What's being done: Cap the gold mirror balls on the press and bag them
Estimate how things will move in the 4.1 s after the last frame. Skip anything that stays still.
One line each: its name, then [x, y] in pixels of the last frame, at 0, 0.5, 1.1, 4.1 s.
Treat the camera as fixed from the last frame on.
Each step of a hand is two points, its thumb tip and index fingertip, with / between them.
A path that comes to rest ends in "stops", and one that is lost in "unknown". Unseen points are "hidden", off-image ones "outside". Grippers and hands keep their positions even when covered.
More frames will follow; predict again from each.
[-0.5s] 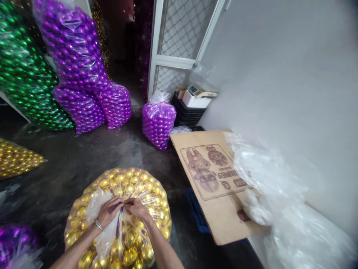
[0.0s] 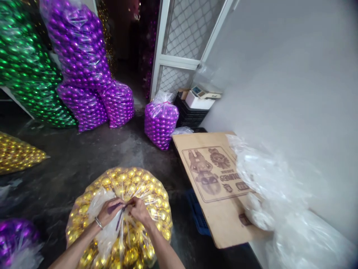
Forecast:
left hand: [124, 204]/[124, 208] [123, 204]/[123, 208] [121, 203]/[119, 208] [123, 186]/[122, 195]
right hand: [128, 208]/[128, 205] [128, 201]/[129, 198] [132, 213]/[131, 216] [144, 205]/[140, 215]

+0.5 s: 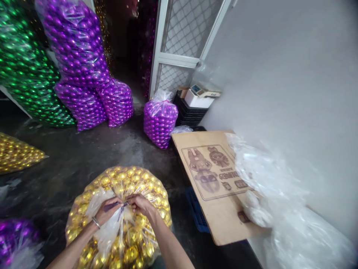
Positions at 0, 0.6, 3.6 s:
left hand: [122, 203]/[122, 207] [121, 202]/[118, 207] [123, 185]/[121, 194]
right hand: [128, 200]/[129, 197] [131, 211]/[131, 215] [144, 203]/[140, 214]

